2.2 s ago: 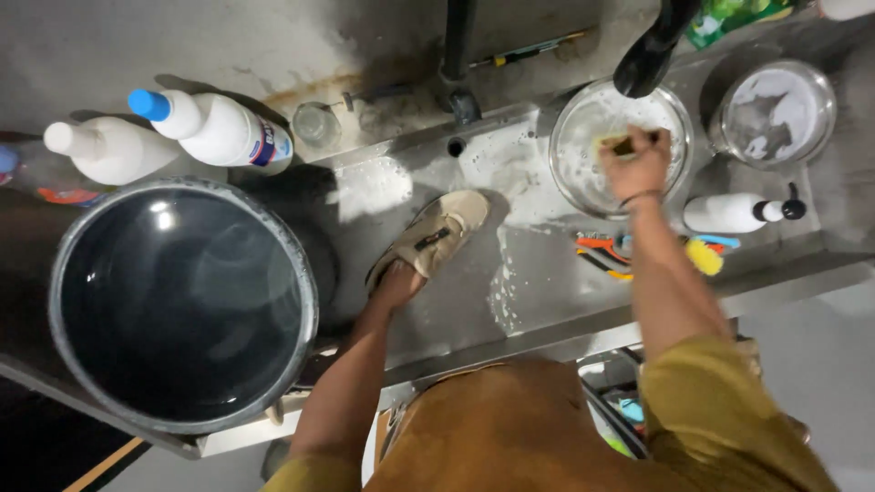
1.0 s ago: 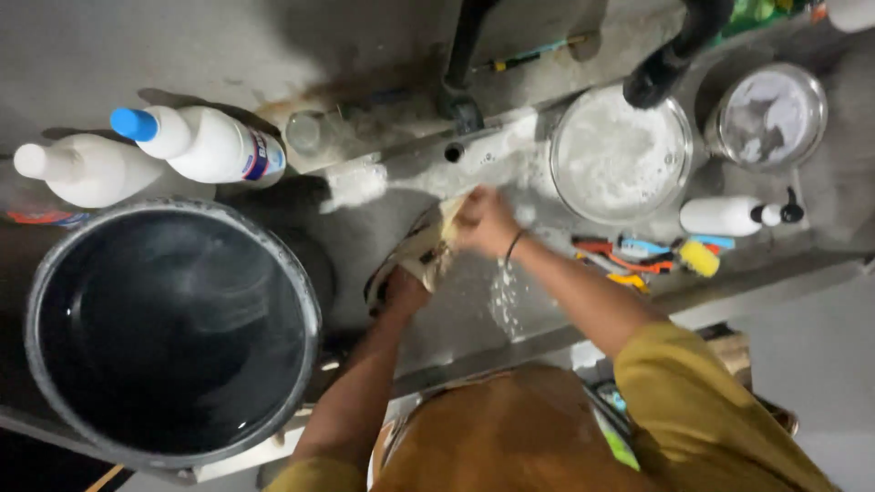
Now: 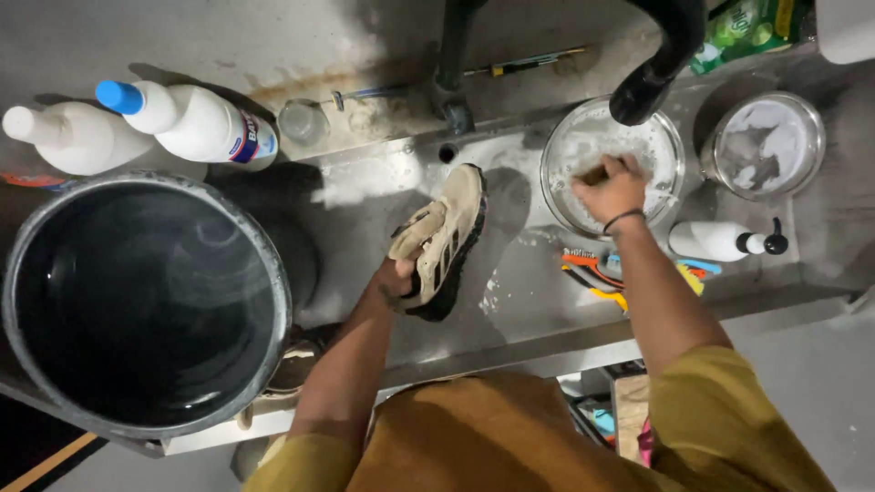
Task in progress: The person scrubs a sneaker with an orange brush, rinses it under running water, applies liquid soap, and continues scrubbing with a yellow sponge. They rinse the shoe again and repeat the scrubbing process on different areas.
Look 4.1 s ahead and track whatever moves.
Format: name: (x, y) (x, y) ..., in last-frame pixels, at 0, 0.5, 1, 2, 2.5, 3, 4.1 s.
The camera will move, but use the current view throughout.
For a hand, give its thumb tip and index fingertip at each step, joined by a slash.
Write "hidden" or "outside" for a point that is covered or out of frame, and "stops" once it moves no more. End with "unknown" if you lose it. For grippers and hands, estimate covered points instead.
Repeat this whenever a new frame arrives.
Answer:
beige sneaker with black stripes: (444, 239) (456, 237) (447, 242) (454, 231) (449, 238) (447, 223) (428, 223)
yellow sponge: (591, 175) (476, 176) (460, 237) (496, 164) (496, 166) (470, 167) (457, 260)
left hand: (437, 243)/(433, 233) (455, 236)/(450, 227) (437, 237)/(434, 227) (433, 224)/(431, 214) (427, 232)/(425, 221) (429, 223)/(429, 212) (437, 242)/(441, 231)
right hand: (568, 183)/(603, 156) (477, 205)/(473, 172) (461, 203)/(458, 201) (487, 182)/(484, 172) (477, 194)/(476, 180) (455, 215)/(460, 186) (464, 275)/(453, 252)

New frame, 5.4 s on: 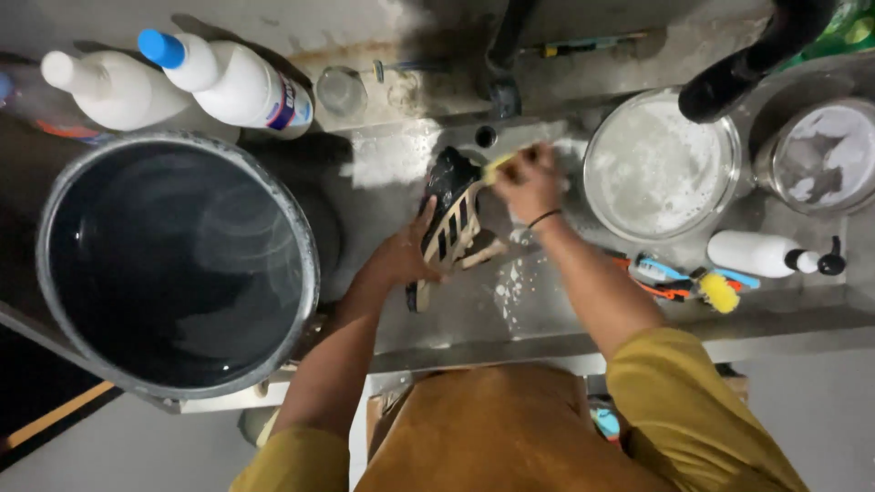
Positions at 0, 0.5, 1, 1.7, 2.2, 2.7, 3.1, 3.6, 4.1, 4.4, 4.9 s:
beige sneaker with black stripes: (448, 225) (440, 216) (437, 212) (449, 216) (444, 214) (447, 220) (448, 210) (452, 213) (458, 209) stops
yellow sponge: (506, 165) (465, 202) (445, 236) (487, 212) (469, 188) (487, 179) (612, 155) (502, 162) (501, 168) (616, 159) (499, 194)
left hand: (444, 280)/(437, 195) (445, 285)/(432, 195) (441, 279)/(433, 198) (438, 234)/(435, 199) (430, 231)/(428, 193) (422, 227)/(420, 190) (423, 225)/(417, 193) (438, 237)/(425, 196) (441, 233)/(428, 196) (473, 209)/(441, 178) (472, 221)/(443, 165)
right hand: (495, 178)/(513, 158) (484, 186)/(479, 193) (439, 263)/(434, 238) (532, 189)/(531, 181) (478, 190)/(488, 173) (481, 193)/(496, 174) (579, 173)/(601, 153) (479, 188)/(488, 169) (485, 185)/(503, 162) (616, 152)/(636, 146) (493, 204)/(512, 181)

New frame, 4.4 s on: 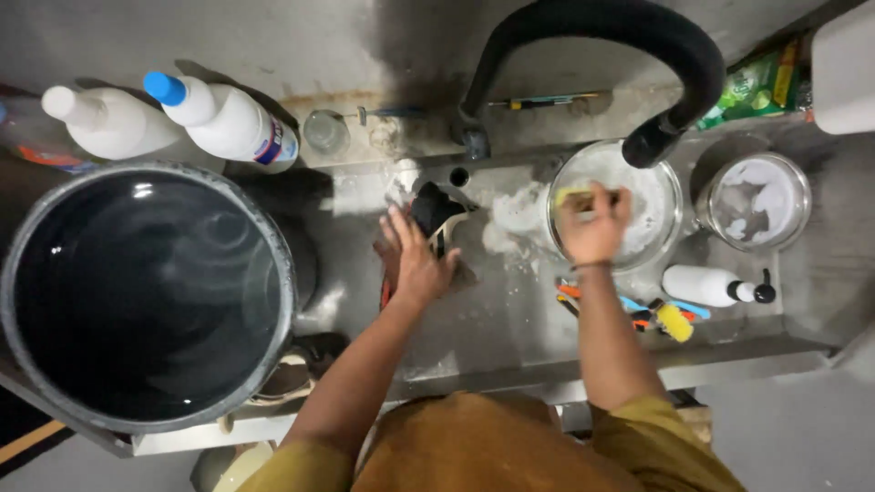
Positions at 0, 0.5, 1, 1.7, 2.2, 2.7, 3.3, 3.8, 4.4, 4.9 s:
beige sneaker with black stripes: (432, 230) (433, 236) (428, 254) (450, 260) (452, 255) (445, 254) (422, 239) (431, 247) (437, 257) (452, 287)
yellow sponge: (574, 198) (470, 227) (458, 236) (564, 223) (481, 246) (598, 215) (463, 261) (567, 200) (478, 199) (506, 212)
left hand: (446, 240)/(416, 211) (445, 252)/(418, 199) (444, 260)/(439, 224) (440, 259)/(430, 210) (451, 270)/(449, 225) (449, 262)/(424, 224) (431, 248)/(391, 204) (425, 252)/(383, 197) (420, 250)/(398, 192) (432, 265)/(420, 213)
right hand: (574, 192)/(591, 187) (464, 236)/(482, 215) (454, 254)/(465, 225) (560, 223)/(578, 210) (477, 257)/(495, 227) (581, 206)/(604, 195) (483, 247)/(494, 253) (554, 210)/(575, 195) (465, 216)/(482, 197) (491, 223)/(507, 203)

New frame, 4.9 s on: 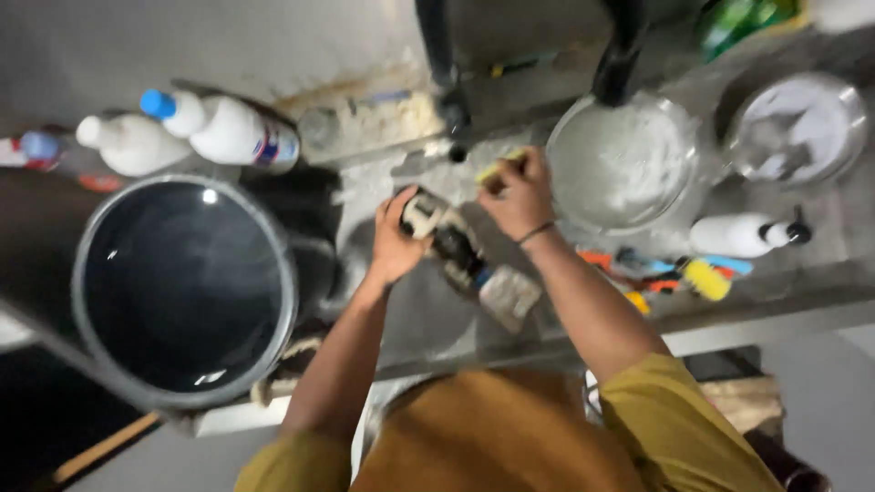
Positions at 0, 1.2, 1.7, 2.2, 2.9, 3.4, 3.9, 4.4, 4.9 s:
beige sneaker with black stripes: (458, 253) (465, 255) (445, 238) (434, 220) (402, 218) (410, 230) (415, 239) (405, 244) (405, 244)
yellow sponge: (499, 171) (511, 168) (445, 211) (596, 149) (412, 231) (436, 204) (500, 172) (427, 233) (435, 203)
left hand: (436, 234)/(417, 185) (441, 230)/(421, 183) (448, 230)/(430, 185) (432, 246)/(408, 201) (402, 268)/(385, 209) (396, 268)/(380, 230) (385, 280)/(345, 248) (393, 287)/(382, 255) (400, 300)/(386, 255)
right hand: (486, 184)/(498, 161) (501, 179)/(516, 161) (445, 222)/(456, 200) (579, 152)/(604, 134) (426, 229)/(431, 204) (446, 215)/(454, 196) (493, 189)/(510, 170) (432, 240)/(442, 221) (436, 226)/(451, 195)

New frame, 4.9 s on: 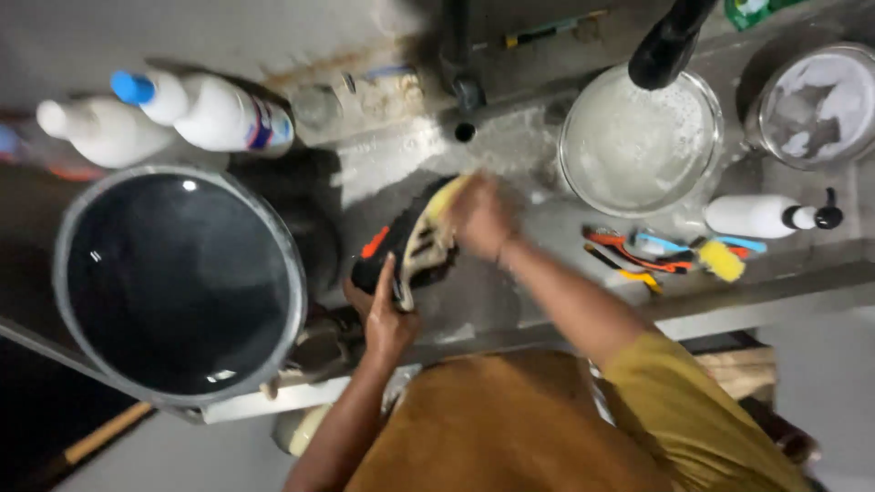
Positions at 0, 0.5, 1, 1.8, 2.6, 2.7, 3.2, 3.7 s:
beige sneaker with black stripes: (414, 243) (425, 238) (420, 236) (424, 232) (428, 234) (429, 234) (431, 223) (430, 209)
yellow sponge: (446, 200) (477, 186) (485, 174) (439, 234) (472, 179) (488, 165) (483, 168) (524, 268)
left hand: (409, 301)/(395, 256) (415, 306)/(388, 254) (409, 297)/(383, 254) (421, 282)/(390, 243) (421, 301)/(397, 261) (420, 296)/(397, 259) (432, 276)/(393, 236) (405, 265)/(380, 233)
right hand: (446, 224)/(462, 191) (460, 212)/(471, 194) (479, 206)/(492, 174) (466, 192)/(467, 183) (452, 195)/(476, 178) (463, 188)/(485, 162) (461, 197)/(478, 172) (513, 286)/(520, 258)

